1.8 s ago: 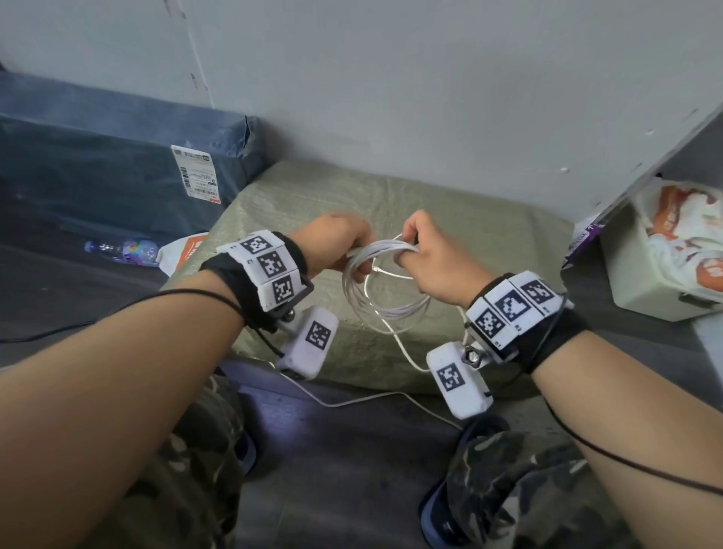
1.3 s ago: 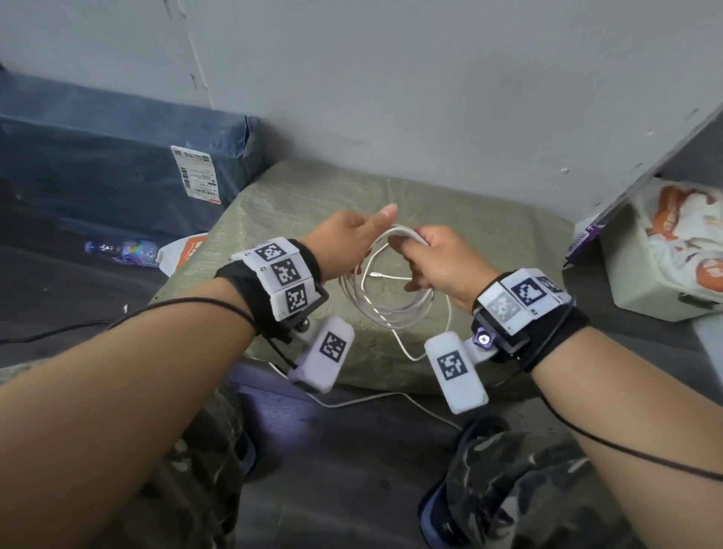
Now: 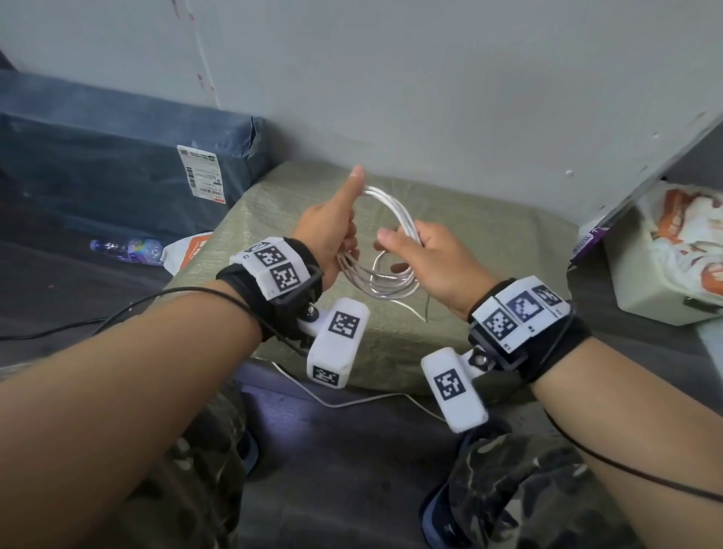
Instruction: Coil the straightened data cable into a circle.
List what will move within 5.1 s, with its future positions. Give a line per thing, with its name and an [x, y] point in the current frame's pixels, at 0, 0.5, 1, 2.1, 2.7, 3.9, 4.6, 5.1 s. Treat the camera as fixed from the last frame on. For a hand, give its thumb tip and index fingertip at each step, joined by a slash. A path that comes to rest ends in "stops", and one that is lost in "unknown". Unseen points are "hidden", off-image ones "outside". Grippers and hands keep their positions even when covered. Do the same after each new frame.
white data cable: [380, 246] [380, 249] [387, 246] [378, 252] [378, 260] [381, 252] [398, 272] [386, 264]
left hand: [365, 166]/[359, 211] [351, 159]/[346, 219] [371, 219]/[367, 231] [353, 214]/[356, 229] [377, 222]/[378, 233] [374, 211]/[367, 231] [401, 257]/[410, 295] [370, 238]/[387, 262]
right hand: [375, 233]/[381, 252] [381, 256]/[384, 272] [399, 230]/[394, 244] [387, 244]/[385, 260] [399, 259]/[438, 188] [384, 229]/[398, 247] [387, 231]/[404, 241] [378, 233]/[388, 242]

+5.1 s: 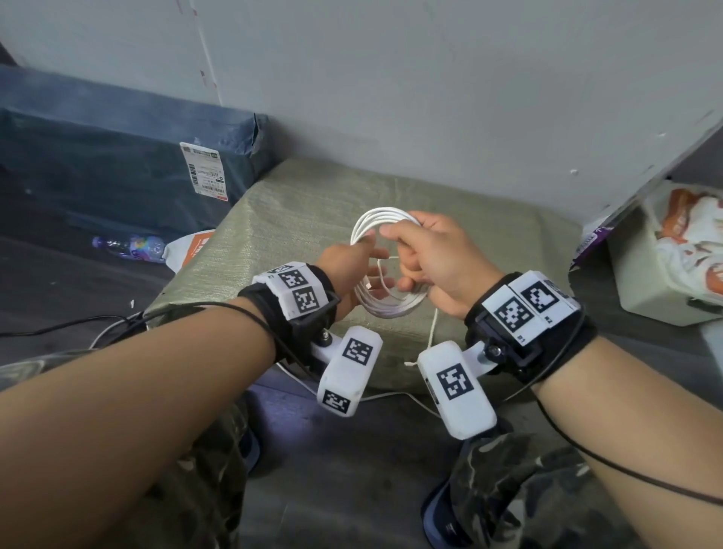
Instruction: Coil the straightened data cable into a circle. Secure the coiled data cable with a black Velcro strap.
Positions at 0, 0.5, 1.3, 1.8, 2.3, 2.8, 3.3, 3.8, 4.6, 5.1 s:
white data cable: [390, 263] [389, 261] [388, 261] [402, 261] [403, 262] [395, 262] [405, 272] [386, 254] [349, 228] [365, 241]
black Velcro strap: hidden hidden hidden hidden hidden hidden hidden hidden [422, 243] [403, 212]
left hand: [374, 236]/[390, 260] [361, 224]/[366, 237] [390, 240]/[383, 241] [395, 235]/[386, 261] [390, 263]/[397, 292] [382, 243]/[390, 261] [397, 242]/[399, 254] [387, 200]/[372, 230] [353, 187]/[351, 212] [404, 185]/[397, 213]
right hand: [382, 231]/[393, 241] [390, 235]/[412, 249] [401, 241]/[399, 253] [404, 225]/[415, 233] [395, 224]/[408, 238] [391, 230]/[402, 243] [408, 232]/[419, 245] [413, 230]/[405, 242] [422, 250]/[418, 242] [396, 209]/[415, 216]

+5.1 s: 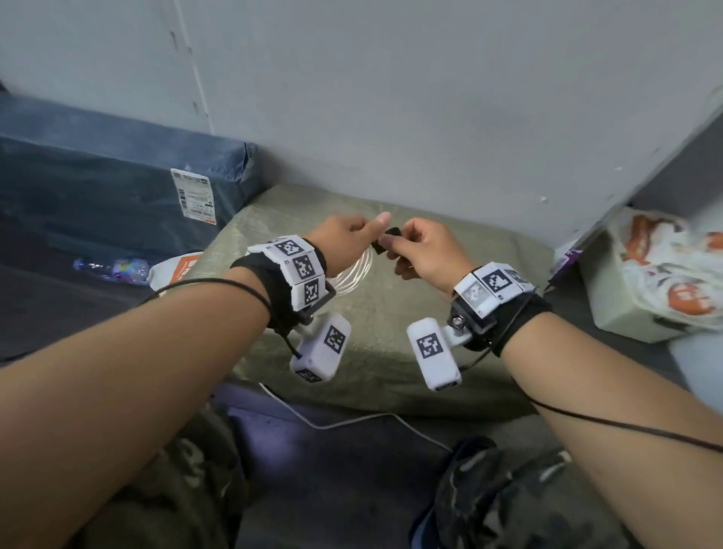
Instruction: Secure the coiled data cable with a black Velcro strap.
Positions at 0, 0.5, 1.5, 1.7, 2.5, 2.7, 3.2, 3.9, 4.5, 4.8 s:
white data cable: [351, 266] [364, 274] [324, 277] [340, 290] [374, 304] [375, 313] [371, 310] [368, 328] [370, 326] [376, 324]
black Velcro strap: [386, 239] [398, 242] [367, 262] [379, 256] [416, 263] [411, 262] [418, 290] [403, 286] [373, 279] [385, 283]
left hand: [387, 214]/[381, 240] [397, 231]/[389, 249] [358, 237]/[348, 255] [376, 249]/[370, 267] [395, 283]/[390, 271] [400, 293]/[394, 283] [390, 277]/[384, 264] [370, 282]/[387, 279] [364, 276]/[372, 269] [369, 277]/[371, 272]
right hand: [380, 236]/[398, 242] [400, 232]/[400, 246] [413, 267]/[402, 277] [383, 245]/[366, 273] [410, 257]/[400, 246] [408, 260]/[395, 254] [397, 281]/[392, 282] [390, 283]/[377, 274] [361, 297]/[376, 299] [376, 280]/[381, 288]

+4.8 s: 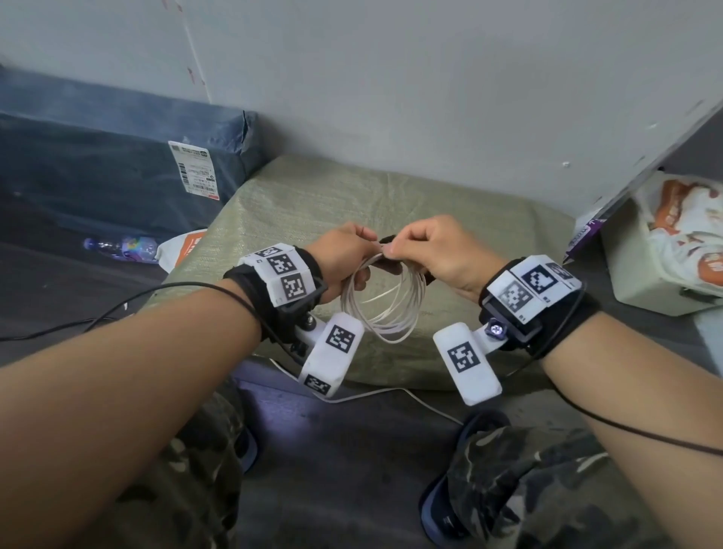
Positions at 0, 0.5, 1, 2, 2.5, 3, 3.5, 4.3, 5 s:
white data cable: [383, 299] [388, 298] [377, 304] [373, 300] [363, 244] [391, 290] [388, 301] [419, 289] [396, 356]
black Velcro strap: [392, 256] [401, 256] [409, 263] [427, 230] [394, 253] [412, 292] [393, 308] [412, 284] [412, 255]
left hand: [375, 249]/[377, 244] [401, 243]/[394, 250] [400, 270]/[398, 263] [389, 262]/[385, 256] [347, 208]/[357, 211] [416, 257]/[410, 254] [413, 274]/[410, 270] [420, 294]/[418, 287] [424, 316]/[426, 319]
right hand: [382, 252]/[387, 260] [392, 230]/[393, 247] [414, 258]/[404, 252] [426, 222]/[421, 214] [405, 270]/[396, 272] [396, 284]/[405, 313] [393, 294]/[393, 321] [410, 263]/[405, 276] [396, 238]/[406, 249]

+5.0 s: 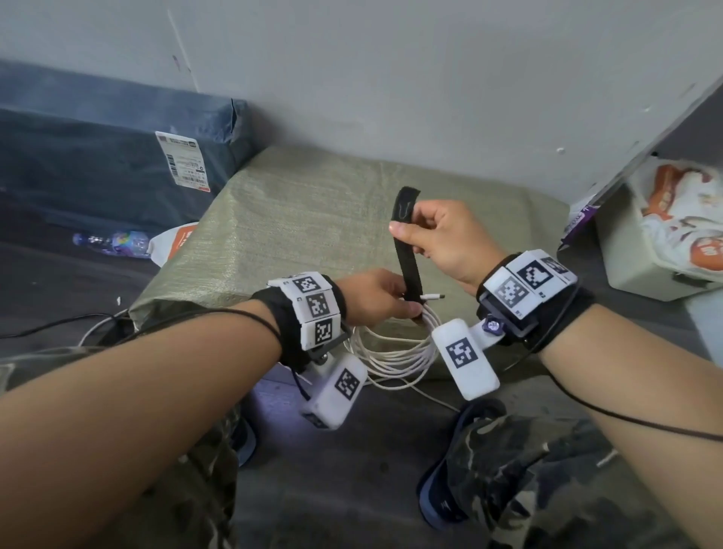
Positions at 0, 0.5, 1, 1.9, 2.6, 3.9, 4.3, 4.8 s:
white data cable: [391, 345] [379, 244] [389, 265] [410, 259] [412, 271] [389, 291] [396, 304] [392, 317]
black Velcro strap: [406, 243] [390, 216] [388, 246] [408, 237] [409, 241] [391, 247] [399, 260] [393, 270]
left hand: [418, 304]/[421, 308] [371, 200]/[373, 205] [390, 214]/[399, 224] [417, 254]/[416, 254] [420, 267]/[421, 261] [392, 238]/[396, 245] [400, 250]/[393, 257] [392, 258]/[391, 274]
right hand: [389, 226]/[400, 237] [390, 235]/[389, 236] [400, 260]/[380, 246] [420, 211]/[419, 246] [409, 243]/[400, 230] [403, 253]/[390, 253] [392, 270]/[388, 243] [385, 277]/[394, 256]

